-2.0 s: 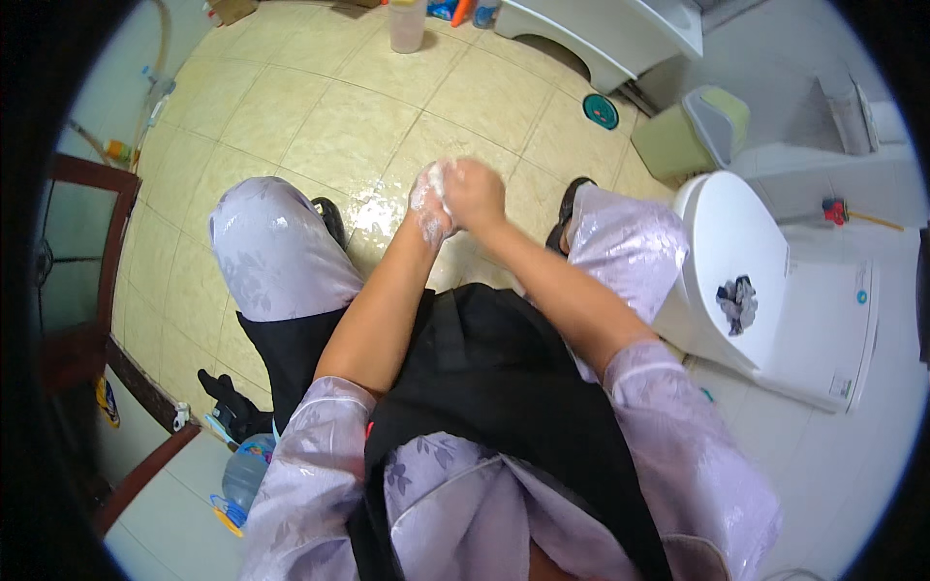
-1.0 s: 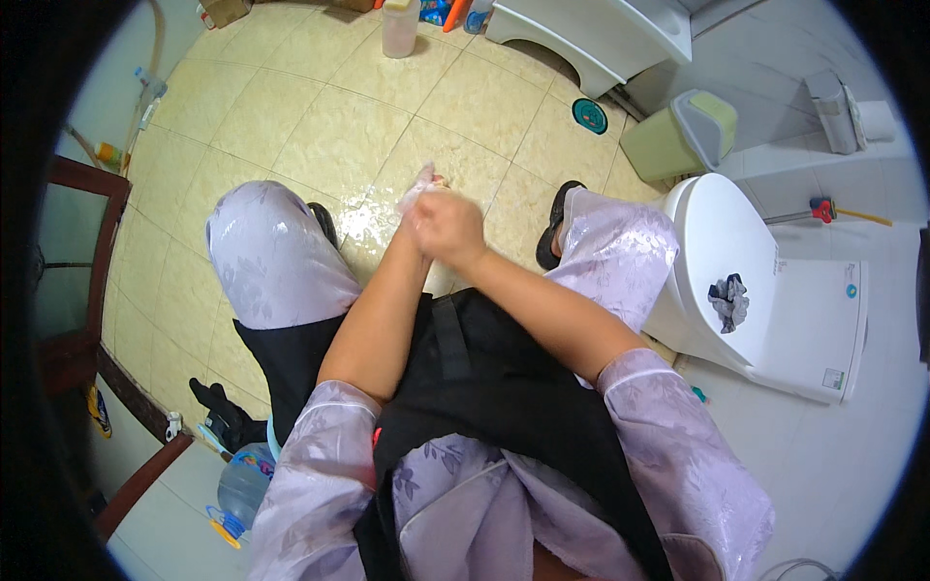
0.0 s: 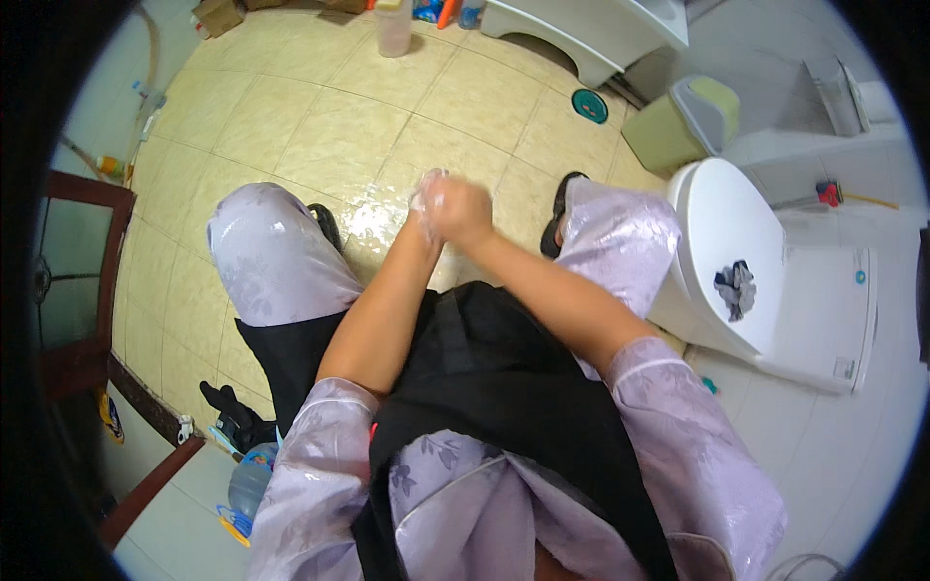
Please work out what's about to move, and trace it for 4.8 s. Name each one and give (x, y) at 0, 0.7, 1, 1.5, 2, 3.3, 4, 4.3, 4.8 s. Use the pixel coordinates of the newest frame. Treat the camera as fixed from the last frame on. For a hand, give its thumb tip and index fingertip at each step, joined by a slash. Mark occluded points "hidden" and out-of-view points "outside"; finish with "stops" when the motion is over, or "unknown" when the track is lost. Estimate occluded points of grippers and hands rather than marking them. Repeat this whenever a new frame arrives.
soapy beige garment: (436, 196) (450, 217) (434, 192) (461, 151) (485, 132) (439, 200) (471, 171) (463, 165) (415, 136)
left hand: (435, 168)/(451, 168) (437, 177)/(453, 172) (435, 180)/(450, 177) (433, 150)/(432, 142) (449, 157)/(431, 166) (426, 155)/(448, 158) (455, 164)/(467, 162) (422, 146)/(423, 137) (369, 126)/(362, 102)
right hand: (427, 179)/(434, 192) (432, 168)/(438, 180) (437, 155)/(442, 171) (497, 102)/(499, 110) (515, 103)/(517, 97) (425, 171)/(442, 185) (506, 92)/(503, 121) (469, 104)/(478, 121) (467, 152)/(447, 128)

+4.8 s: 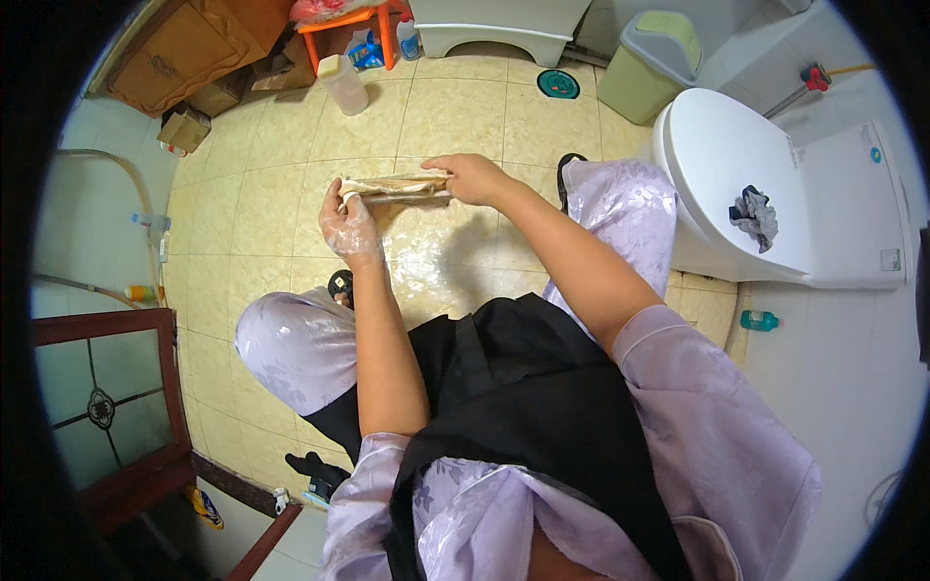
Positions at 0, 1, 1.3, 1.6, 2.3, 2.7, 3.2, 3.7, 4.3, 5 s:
soapy beige garment: (400, 189) (398, 174) (426, 214) (418, 206) (438, 229) (445, 201) (432, 213) (445, 245) (450, 235) (418, 238)
left hand: (354, 196)/(340, 177) (306, 204)/(307, 195) (324, 222)/(332, 218) (319, 231)/(329, 224) (385, 205)/(405, 199) (390, 182)/(407, 181) (400, 192)/(421, 191) (412, 213)/(422, 209) (423, 199)/(440, 200) (409, 212)/(421, 215)
right hand: (452, 184)/(427, 169) (495, 128)/(498, 131) (488, 130)/(484, 138) (490, 136)/(501, 139) (424, 186)/(434, 186) (449, 134)/(427, 165) (422, 199)/(427, 195) (415, 230)/(424, 228) (434, 191)/(444, 199) (398, 240)/(413, 242)

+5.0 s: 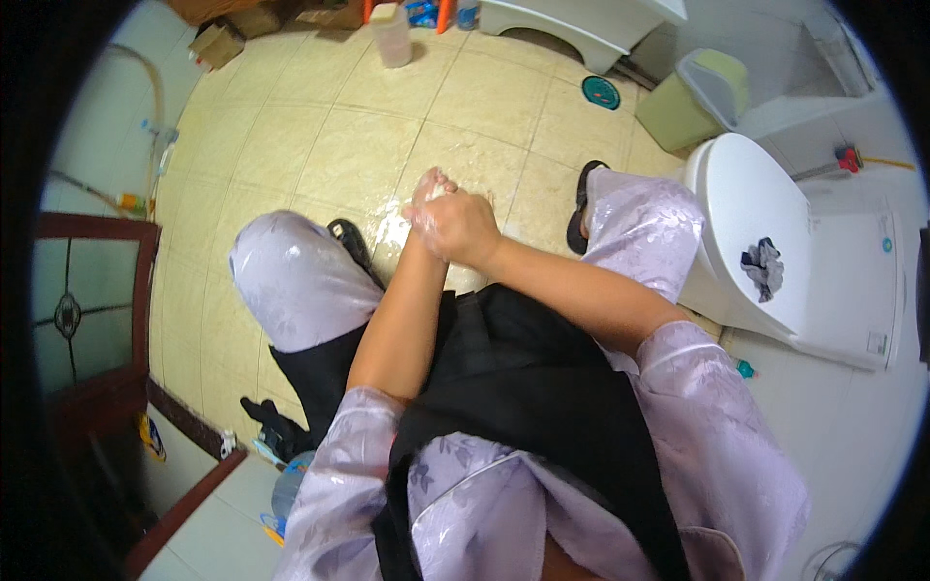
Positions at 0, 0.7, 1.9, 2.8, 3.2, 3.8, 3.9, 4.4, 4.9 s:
soapy beige garment: (442, 200) (471, 164) (466, 176) (452, 209) (445, 231) (471, 175) (460, 169) (464, 185) (460, 160)
left hand: (437, 173)/(449, 179) (442, 158)/(471, 161) (435, 158)/(452, 148) (437, 167)/(454, 168) (446, 180)/(460, 178) (432, 153)/(447, 154) (421, 150)/(433, 149) (417, 148)/(412, 137) (413, 150)/(424, 146)
right hand: (426, 195)/(438, 202) (467, 137)/(457, 127) (475, 160)/(467, 142) (439, 189)/(444, 190) (430, 198)/(441, 188) (479, 135)/(482, 141) (465, 152)/(459, 151) (460, 163)/(452, 167) (464, 136)/(462, 134)

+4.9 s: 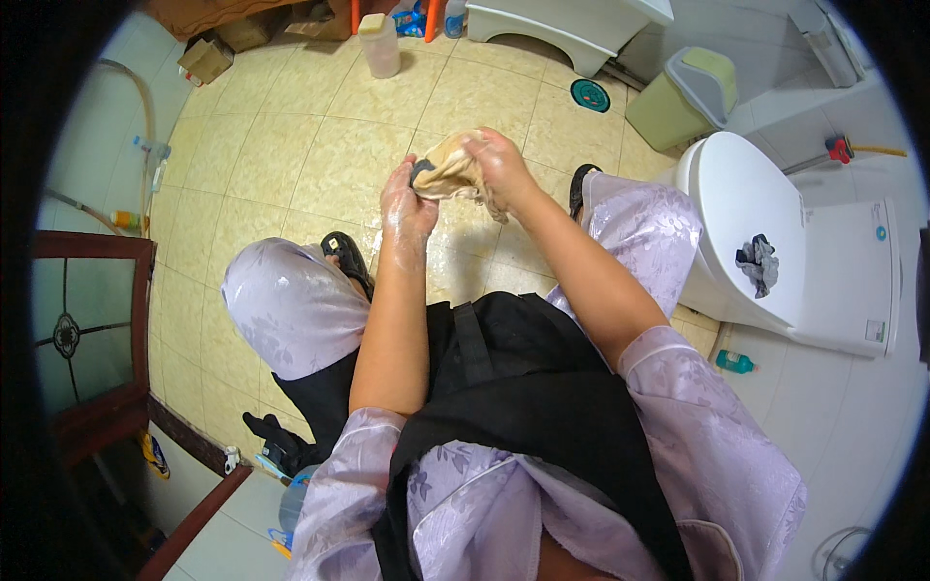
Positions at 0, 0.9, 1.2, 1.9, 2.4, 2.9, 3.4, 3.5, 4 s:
soapy beige garment: (452, 170) (466, 214) (471, 200) (450, 178) (452, 174) (454, 170) (455, 166) (465, 153) (464, 175)
left hand: (404, 162)/(414, 157) (433, 176)/(462, 172) (446, 171)/(470, 169) (406, 150)/(409, 146) (434, 166)/(444, 175) (419, 186)/(440, 186) (434, 161)/(450, 147) (437, 160)/(449, 146) (425, 153)/(431, 150)
right hand: (455, 146)/(453, 144) (436, 176)/(453, 190) (452, 155)/(469, 163) (459, 154)/(449, 157) (426, 188)/(450, 197) (422, 217)/(432, 214) (462, 144)/(468, 154) (461, 150)/(458, 152) (484, 139)/(463, 137)

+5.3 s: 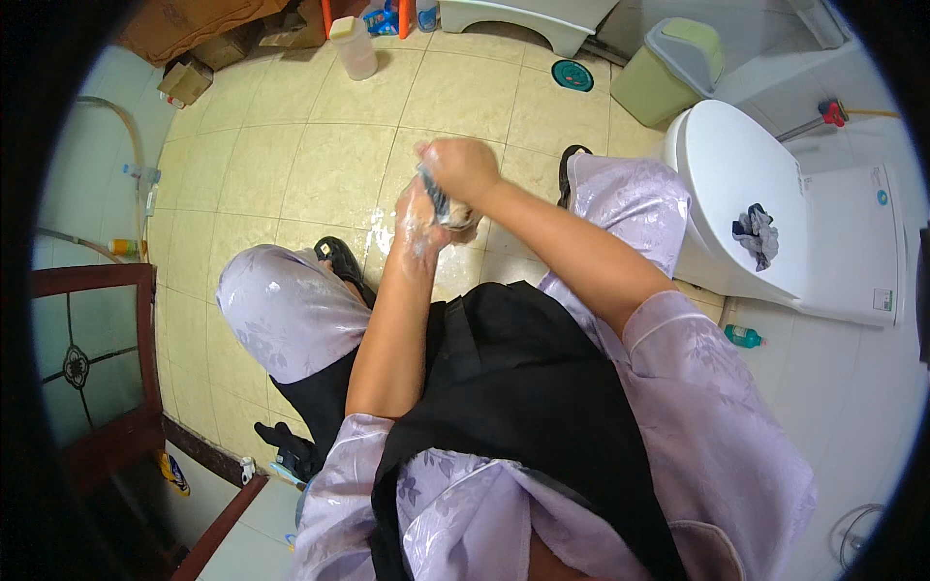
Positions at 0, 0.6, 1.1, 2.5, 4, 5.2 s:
soapy beige garment: (452, 208) (446, 208) (418, 177) (412, 174) (431, 180) (413, 191)
left hand: (412, 165)/(438, 163) (411, 157)/(438, 151) (392, 161)/(404, 143) (388, 154)/(399, 157) (386, 169)/(396, 176) (409, 176)/(426, 176)
right hand: (410, 169)/(427, 175) (414, 145)/(435, 151) (424, 174)/(421, 168) (431, 141)/(427, 144) (438, 136)/(422, 141) (405, 203)/(413, 195)

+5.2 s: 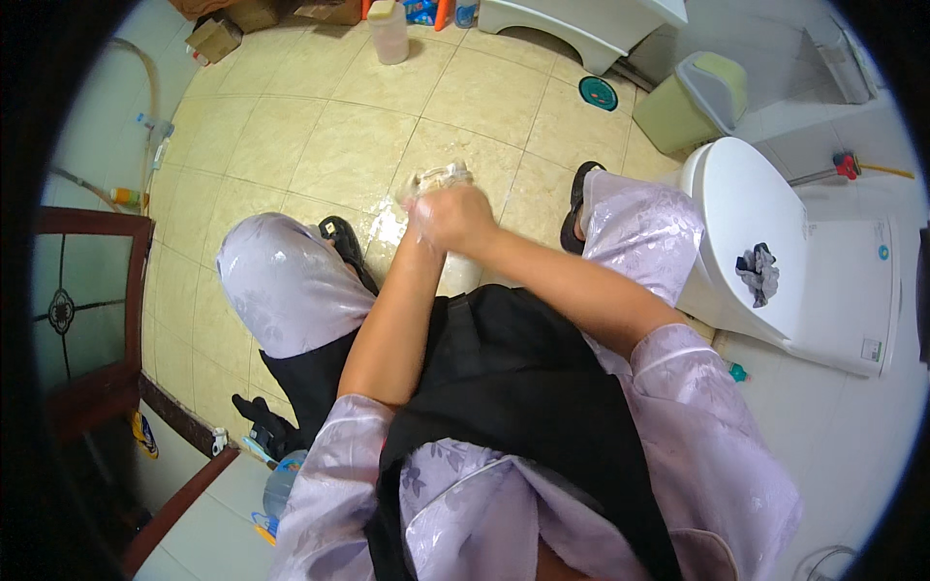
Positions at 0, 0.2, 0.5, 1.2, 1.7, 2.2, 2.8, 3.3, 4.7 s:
soapy beige garment: (442, 180) (476, 171) (447, 150) (438, 207) (473, 203) (469, 164) (460, 160) (440, 199) (456, 160)
left hand: (439, 165)/(457, 168) (460, 156)/(475, 163) (477, 170)/(479, 173) (431, 172)/(449, 175) (457, 169)/(475, 172) (437, 149)/(459, 140) (416, 150)/(426, 144) (436, 168)/(450, 167) (436, 158)/(444, 141)
right hand: (432, 190)/(441, 184) (486, 135)/(477, 154) (487, 145)/(483, 139) (427, 204)/(441, 193) (452, 166)/(469, 177) (477, 137)/(498, 123) (485, 140)/(471, 131) (428, 202)/(430, 182) (474, 157)/(466, 149)

